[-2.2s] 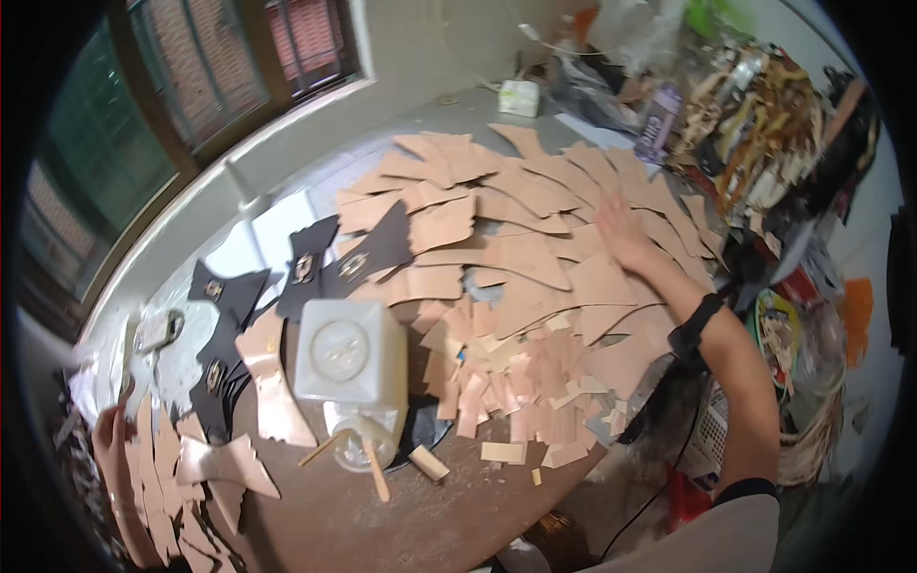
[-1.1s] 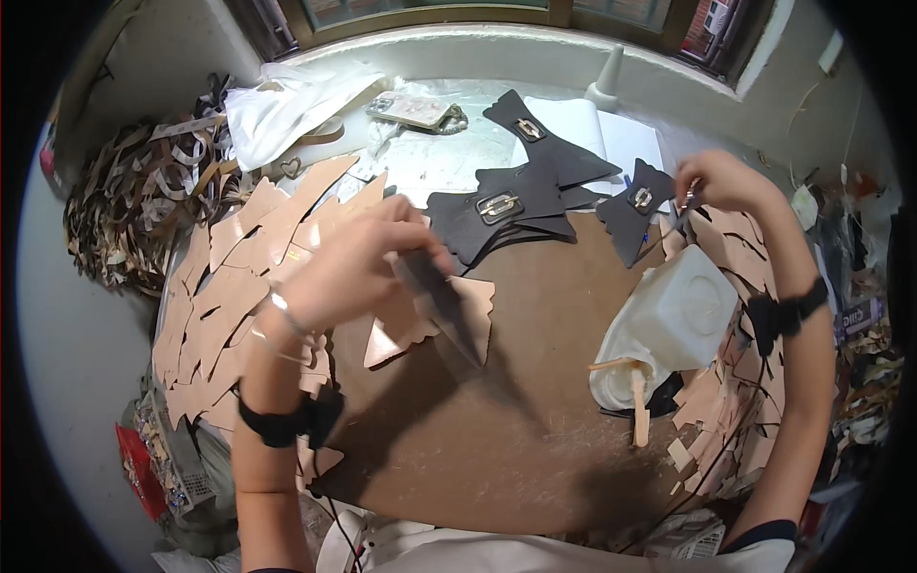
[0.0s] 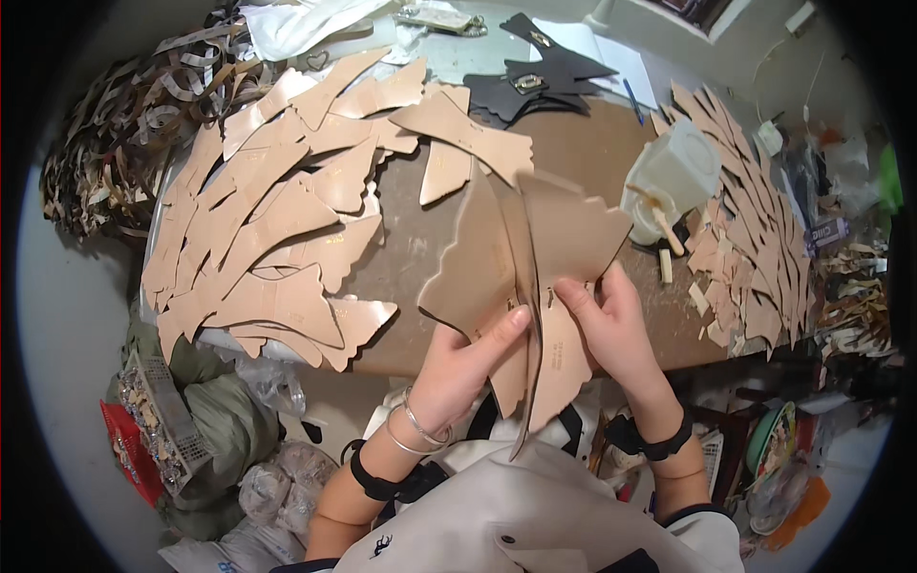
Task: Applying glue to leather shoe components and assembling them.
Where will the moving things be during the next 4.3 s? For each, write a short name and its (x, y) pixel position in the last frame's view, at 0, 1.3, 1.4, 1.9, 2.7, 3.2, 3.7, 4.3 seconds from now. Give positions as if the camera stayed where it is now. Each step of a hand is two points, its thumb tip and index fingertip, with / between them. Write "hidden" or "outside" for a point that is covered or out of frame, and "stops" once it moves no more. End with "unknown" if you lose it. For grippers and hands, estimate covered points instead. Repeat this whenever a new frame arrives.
glue brush with orange bristles: (668, 232) (701, 240) (701, 231) (674, 309) (649, 301) (691, 232) (611, 322) (597, 311)
tan and black scalloped leather panel: (476, 279) (483, 295) (482, 295) (484, 316) stops
tan and black scalloped leather panel: (519, 286) (536, 291) (534, 287) (538, 304) stops
tan and black scalloped leather panel: (567, 284) (594, 294) stops
left hand: (525, 316)/(521, 284) (545, 360)/(579, 327) (552, 351)/(580, 318) (573, 341)/(584, 257) (569, 341)/(580, 253) (494, 372)/(470, 277) (508, 365)/(518, 287) (518, 356)/(520, 262)
right hand: (563, 283)/(563, 250) (732, 233)/(716, 231) (734, 230)/(718, 230) (730, 283)/(709, 290) (665, 296)/(660, 299) (715, 229)/(703, 225) (662, 300)/(643, 306) (616, 307)/(612, 311)

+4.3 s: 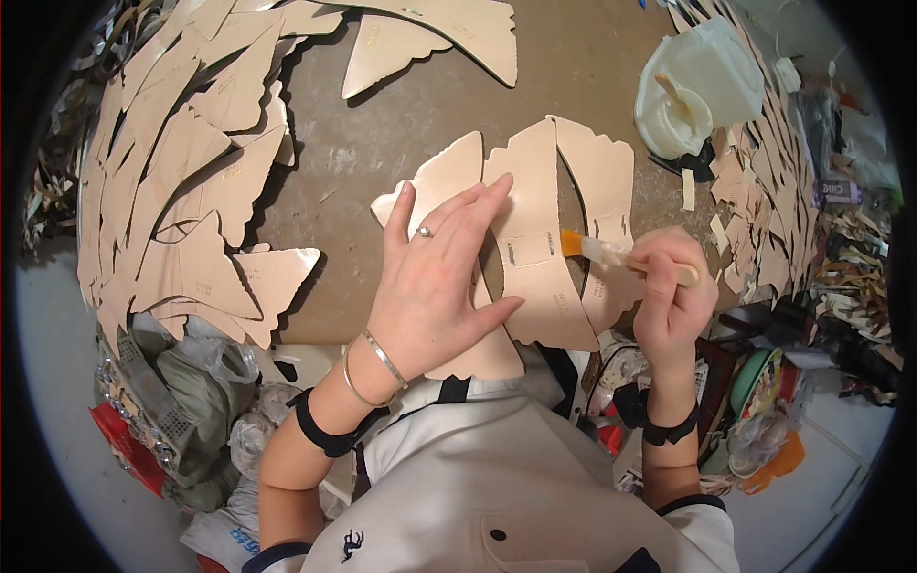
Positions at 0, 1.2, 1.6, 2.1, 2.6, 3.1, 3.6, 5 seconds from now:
glue brush with orange bristles: (620, 256) (616, 262) (705, 139) stops
small rectangular tan leather patch: hidden hidden hidden (724, 244) (574, 287) (443, 284) (451, 278) (451, 279)
left hand: (502, 301)/(506, 175) (452, 330)/(420, 201) (433, 336)/(406, 207) (436, 326)/(407, 214) (478, 397)/(501, 376) (460, 349)/(463, 326) (461, 347)/(468, 320) (424, 326)/(419, 281)
right hand: (643, 251)/(636, 255) (669, 246)/(655, 252) (726, 182)/(727, 172) (712, 243)/(720, 234) (603, 279)/(591, 251) (471, 278)/(455, 257) (507, 312)/(487, 276) (725, 238)/(735, 230)

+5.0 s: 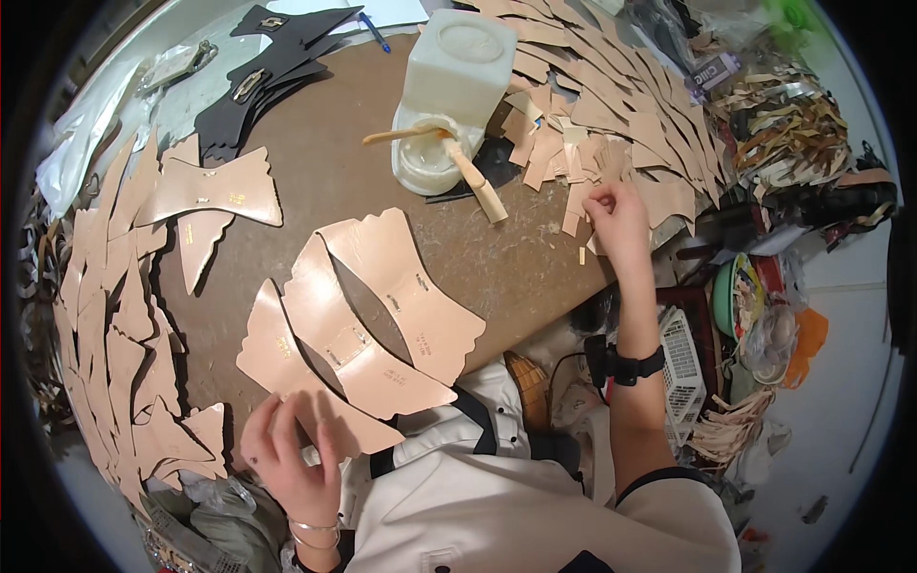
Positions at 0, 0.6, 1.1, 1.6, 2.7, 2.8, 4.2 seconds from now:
small rectangular tan leather patch: (595, 203) (465, 317) (344, 351) stops
small rectangular tan leather patch: hidden (474, 285) hidden hidden (329, 429) (333, 418) (415, 392)
left hand: (311, 430)/(284, 401) (409, 404)/(394, 355) (401, 438)/(397, 413) (385, 401)/(378, 379) (327, 429)/(316, 413) (333, 425)/(329, 412) (411, 377)/(444, 387)
right hand: (590, 205)/(598, 190) (492, 290)/(484, 273) (366, 342)/(358, 333) (393, 310)/(389, 304) (350, 395)/(326, 379) (355, 397)/(330, 381) (456, 355)/(415, 351)

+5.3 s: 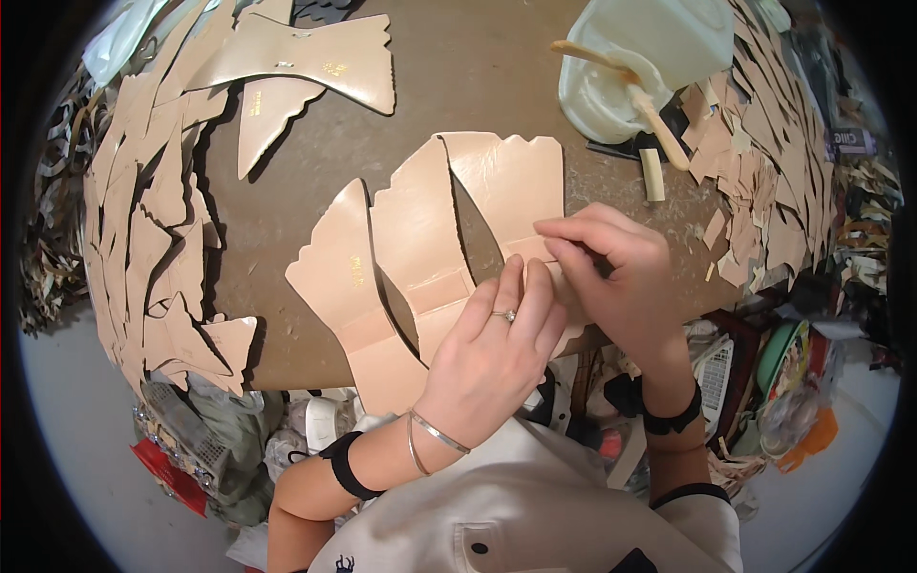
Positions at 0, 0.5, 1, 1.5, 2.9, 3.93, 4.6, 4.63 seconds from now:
tan and black scalloped leather panel: (358, 304) (358, 304) (358, 304) (358, 304) (368, 318) (396, 320) (328, 413) (295, 440)
tan and black scalloped leather panel: (428, 265) (428, 265) (428, 265) (428, 265) (438, 285) (471, 297) (385, 387) (341, 411)
tan and black scalloped leather panel: (526, 232) (526, 232) (526, 232) (526, 232) (526, 232) (553, 276) (455, 348) (364, 346)
left hand: (528, 338)/(534, 301) (522, 329)/(532, 293) (532, 375)/(529, 362) (405, 162)/(377, 121) (432, 202)/(446, 123) (490, 205)/(480, 150) (379, 266)/(383, 220) (315, 268)/(323, 217)
right hand: (564, 241)/(556, 225) (578, 246)/(577, 239) (582, 361)/(570, 336) (569, 268)/(560, 247) (581, 277)/(563, 248) (642, 284)/(642, 264) (626, 210)/(619, 190) (634, 202)/(627, 179)

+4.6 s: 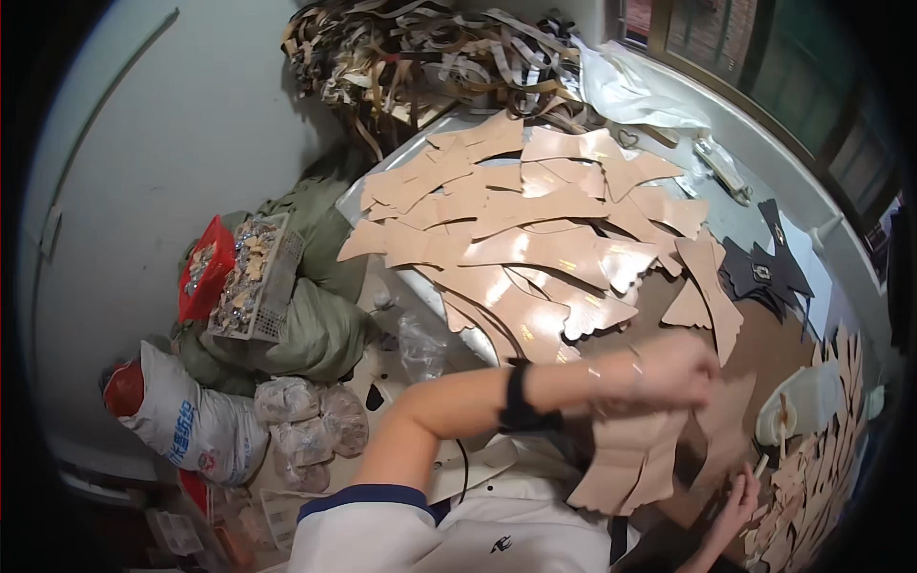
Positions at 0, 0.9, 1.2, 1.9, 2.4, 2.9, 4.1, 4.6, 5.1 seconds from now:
glue brush with orange bristles: (782, 444) (782, 444) (782, 444) (782, 444) (782, 444) (782, 444) (782, 444) (782, 442) (802, 452)
tan and black buckled leather panel: (712, 286) (712, 286) (712, 286) (706, 302) (681, 348) (654, 376) (676, 302) stops
tan and black buckled leather panel: (688, 304) (688, 304) (688, 304) (680, 300) (687, 320) (692, 342) stops
tan and black scalloped leather panel: hidden hidden hidden hidden (723, 273) (722, 400) (642, 429) (642, 416) (642, 416)
tan and black scalloped leather panel: hidden hidden hidden hidden (732, 269) (738, 397) (694, 446) stops
tan and black scalloped leather panel: (761, 272) (761, 272) (761, 272) (761, 272) (734, 265) (744, 396) (719, 465) stops
left hand: (696, 399)/(697, 383) (404, 207)/(407, 191) (433, 236)/(442, 227) (681, 295)/(667, 258) (686, 365)/(693, 309) (651, 424)/(667, 392) (633, 443)/(660, 422) (663, 482)/(694, 461) (691, 478)/(727, 447)
right hand: (739, 477)/(742, 465) (738, 432)/(737, 417) (728, 429)/(726, 417) (718, 317)/(728, 307) (748, 296)/(748, 270) (733, 398)/(732, 386) (728, 497)/(748, 480) (764, 465)/(772, 452) (820, 459)/(809, 456)

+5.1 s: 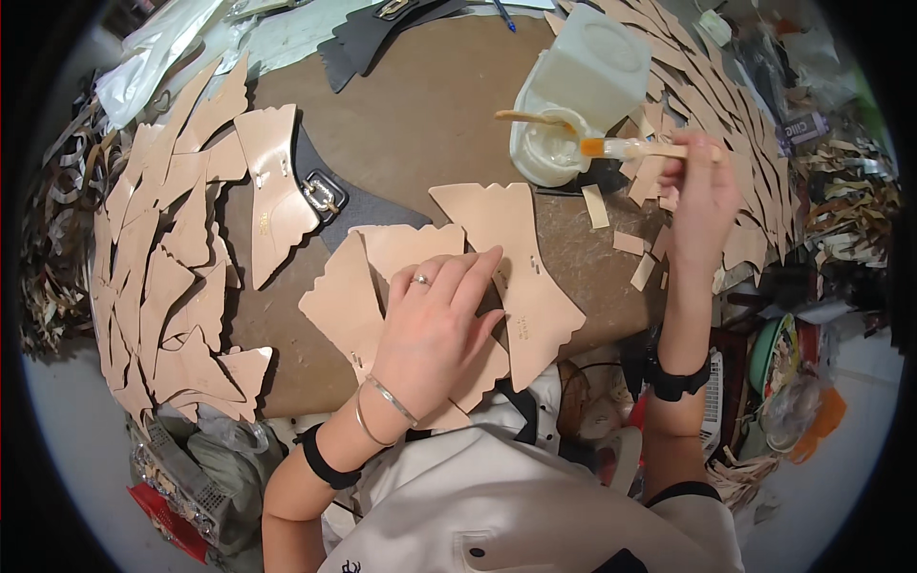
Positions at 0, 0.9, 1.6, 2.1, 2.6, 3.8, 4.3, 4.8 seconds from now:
glue brush with orange bristles: (645, 149) (546, 276) (560, 290) (469, 310) (485, 305) (634, 153) (417, 353) (415, 343)
left hand: (493, 319)/(495, 252) (506, 329)/(482, 219) (473, 345)/(441, 229) (451, 361)/(415, 253) (454, 359)/(418, 259) (410, 374)/(362, 301) (395, 381)/(325, 291) (395, 382)/(330, 293)
right hand: (689, 136)/(666, 143) (576, 259)/(568, 264) (615, 260)/(594, 267) (487, 299)/(489, 297) (502, 292)/(506, 292) (666, 146)/(649, 146) (464, 322)/(455, 327) (434, 333)/(437, 333)

